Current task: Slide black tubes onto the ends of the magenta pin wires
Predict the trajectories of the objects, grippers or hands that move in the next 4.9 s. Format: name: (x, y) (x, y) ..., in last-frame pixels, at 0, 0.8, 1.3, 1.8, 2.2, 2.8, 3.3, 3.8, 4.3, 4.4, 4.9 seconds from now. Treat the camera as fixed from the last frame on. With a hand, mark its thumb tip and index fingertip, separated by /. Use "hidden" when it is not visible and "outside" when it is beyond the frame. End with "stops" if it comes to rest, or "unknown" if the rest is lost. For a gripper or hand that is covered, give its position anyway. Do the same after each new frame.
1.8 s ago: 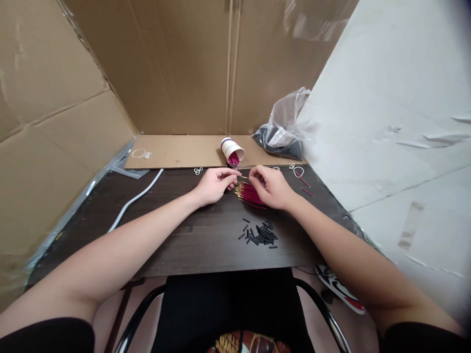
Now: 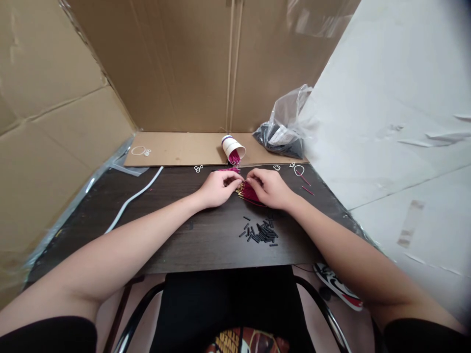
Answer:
magenta pin wire: (248, 182) (247, 182) (230, 171) hidden hidden hidden hidden hidden hidden hidden hidden
short black tube: (243, 180) (243, 181) (219, 172) hidden hidden hidden hidden hidden hidden hidden hidden
short black tube: (247, 219) (247, 219) (247, 219) (247, 219) (247, 219) (238, 172) (238, 174) (238, 176) (240, 179) stops
left hand: (242, 182)/(244, 183) (244, 185)/(245, 185) (221, 171)/(220, 174) (234, 180)/(234, 180) (249, 217)/(250, 222) (236, 177)/(239, 175) (237, 177)/(239, 175) (237, 179)/(239, 177) (241, 182)/(242, 181) stops
right hand: (249, 180)/(250, 185) (246, 181)/(248, 187) (254, 180)/(255, 177) (251, 188)/(251, 191) (251, 180)/(252, 184) (254, 172)/(255, 176) (253, 174)/(254, 178) (252, 175)/(253, 179) (250, 178)/(251, 182) stops

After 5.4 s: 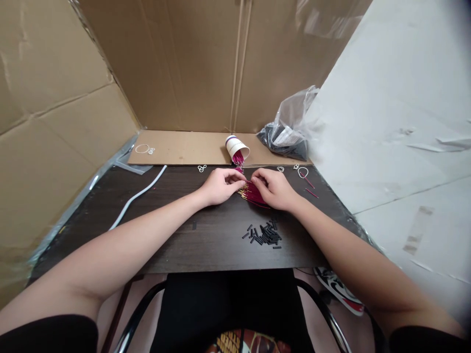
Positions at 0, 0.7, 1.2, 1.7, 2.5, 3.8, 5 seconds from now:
magenta pin wire: (250, 181) (246, 168) (235, 170) hidden hidden hidden hidden
short black tube: (246, 180) (231, 169) (224, 170) hidden hidden hidden hidden
short black tube: (249, 227) (249, 227) (249, 227) (249, 227) (251, 227) (242, 175) (243, 180)
left hand: (246, 184)/(246, 182) (232, 171)/(232, 172) (227, 171)/(229, 170) (253, 218)/(258, 216) (252, 230)/(254, 231) (241, 179)/(242, 174) (243, 185)/(244, 180)
right hand: (253, 179)/(254, 185) (255, 178)/(257, 168) (251, 187)/(251, 187) (253, 186)/(254, 188) (255, 179)/(255, 181) (256, 178)/(256, 181) (254, 180)/(253, 185)

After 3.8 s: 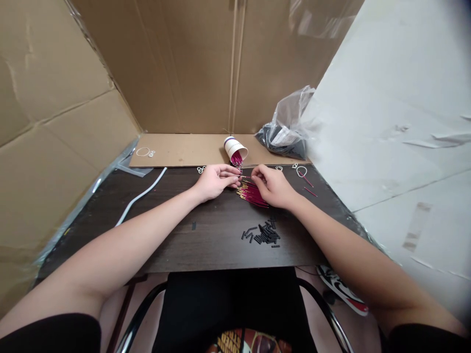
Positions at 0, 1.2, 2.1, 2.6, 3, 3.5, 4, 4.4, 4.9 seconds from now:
magenta pin wire: (251, 177) (250, 183) (249, 182) (249, 183) (243, 168) (233, 171) hidden hidden hidden
short black tube: (240, 176) (242, 180) (243, 181) (245, 182) (228, 170) (222, 171) hidden hidden hidden
magenta pin wire: hidden hidden hidden hidden hidden hidden (268, 181) (264, 176) (261, 165)
left hand: (239, 179)/(240, 175) (241, 185)/(243, 180) (241, 186)/(244, 182) (246, 187)/(246, 183) (228, 171)/(230, 173) (225, 173)/(225, 174) (252, 203)/(251, 202) (259, 227)/(262, 224) (259, 227)/(257, 227)
right hand: (254, 178)/(254, 181) (252, 180)/(251, 185) (250, 182)/(251, 186) (249, 182)/(249, 186) (255, 178)/(256, 168) (256, 184)/(255, 184) (271, 182)/(271, 185) (265, 176)/(265, 179) (262, 167)/(259, 170)

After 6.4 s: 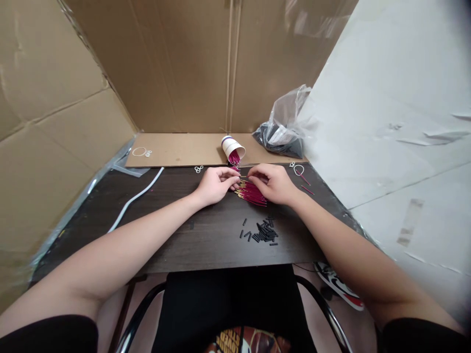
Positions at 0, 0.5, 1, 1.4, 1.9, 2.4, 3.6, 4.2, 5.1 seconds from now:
magenta pin wire: (249, 176) (249, 178) (247, 182) (247, 182) (248, 177) (232, 171) hidden hidden hidden
short black tube: (239, 176) (241, 178) (243, 181) (244, 181) (239, 177) (221, 171) hidden hidden hidden
short black tube: (244, 222) (244, 222) (244, 222) (244, 222) (244, 222) (244, 222) (246, 220) (242, 184) (239, 177)
left hand: (240, 179)/(240, 178) (241, 182)/(242, 181) (242, 183)/(244, 183) (243, 183)/(245, 183) (240, 180)/(241, 181) (222, 172)/(223, 173) (245, 223)/(251, 224) (243, 187)/(243, 186) (240, 180)/(241, 178)
right hand: (251, 177)/(250, 180) (252, 179)/(250, 182) (249, 182)/(247, 185) (249, 183)/(247, 187) (248, 183)/(247, 177) (263, 182)/(265, 184) (260, 176)/(260, 178) (254, 171)/(254, 174) (251, 177)/(250, 181)

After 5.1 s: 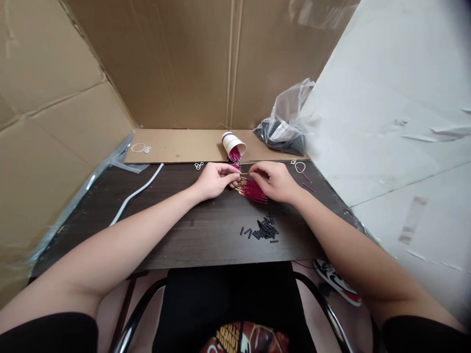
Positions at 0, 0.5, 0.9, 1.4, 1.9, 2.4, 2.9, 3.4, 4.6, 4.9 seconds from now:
magenta pin wire: (249, 175) (247, 179) (246, 177) (245, 177) (245, 177) (245, 174) (230, 166) hidden hidden hidden
short black tube: (239, 175) (242, 178) (242, 177) (241, 177) (241, 177) (241, 175) (219, 168) hidden hidden hidden
magenta pin wire: hidden hidden hidden hidden hidden hidden hidden (253, 181) (251, 170) (251, 169)
short black tube: hidden hidden hidden hidden hidden hidden hidden hidden (258, 208) (238, 172)
left hand: (241, 177)/(241, 175) (243, 180)/(243, 179) (242, 179)/(241, 179) (241, 179)/(241, 179) (241, 179)/(242, 179) (240, 176)/(240, 178) (220, 167)/(220, 171) (240, 181)/(242, 180) (258, 208)/(259, 211) (239, 173)/(237, 173)

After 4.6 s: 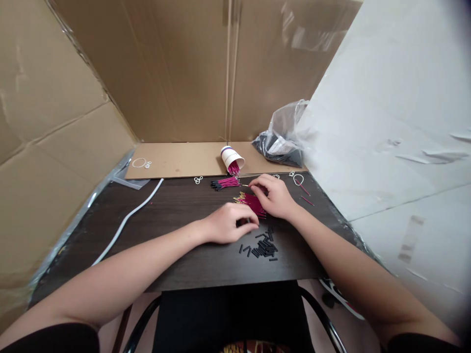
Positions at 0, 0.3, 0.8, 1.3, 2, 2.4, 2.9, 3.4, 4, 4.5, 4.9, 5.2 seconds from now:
magenta pin wire: (250, 186) (250, 186) (248, 190) (248, 191) (247, 194) (245, 180) (229, 181) hidden hidden hidden hidden hidden
short black tube: (257, 226) (237, 187) (239, 190) (240, 191) (243, 194) (230, 183) (218, 182) hidden hidden hidden hidden hidden
short black tube: (241, 248) (241, 248) (241, 248) (241, 248) (241, 248) (241, 248) (241, 248) (241, 248) (241, 246) (237, 189) stops
left hand: (258, 226)/(258, 228) (238, 189)/(236, 188) (241, 192)/(239, 191) (240, 193)/(240, 193) (242, 197)/(242, 197) (232, 190)/(233, 190) (219, 185)/(219, 186) (244, 230)/(247, 230) (245, 247)/(244, 249) (239, 193)/(239, 190) stops
right hand: (253, 186)/(250, 189) (253, 187)/(250, 189) (251, 190)/(247, 192) (252, 190)/(248, 193) (248, 194)/(247, 199) (252, 191)/(251, 180) (254, 197)/(254, 195) (253, 196)/(253, 199) (252, 197)/(252, 201) (253, 199)/(252, 203) (252, 199)/(253, 202) (253, 191)/(254, 194)

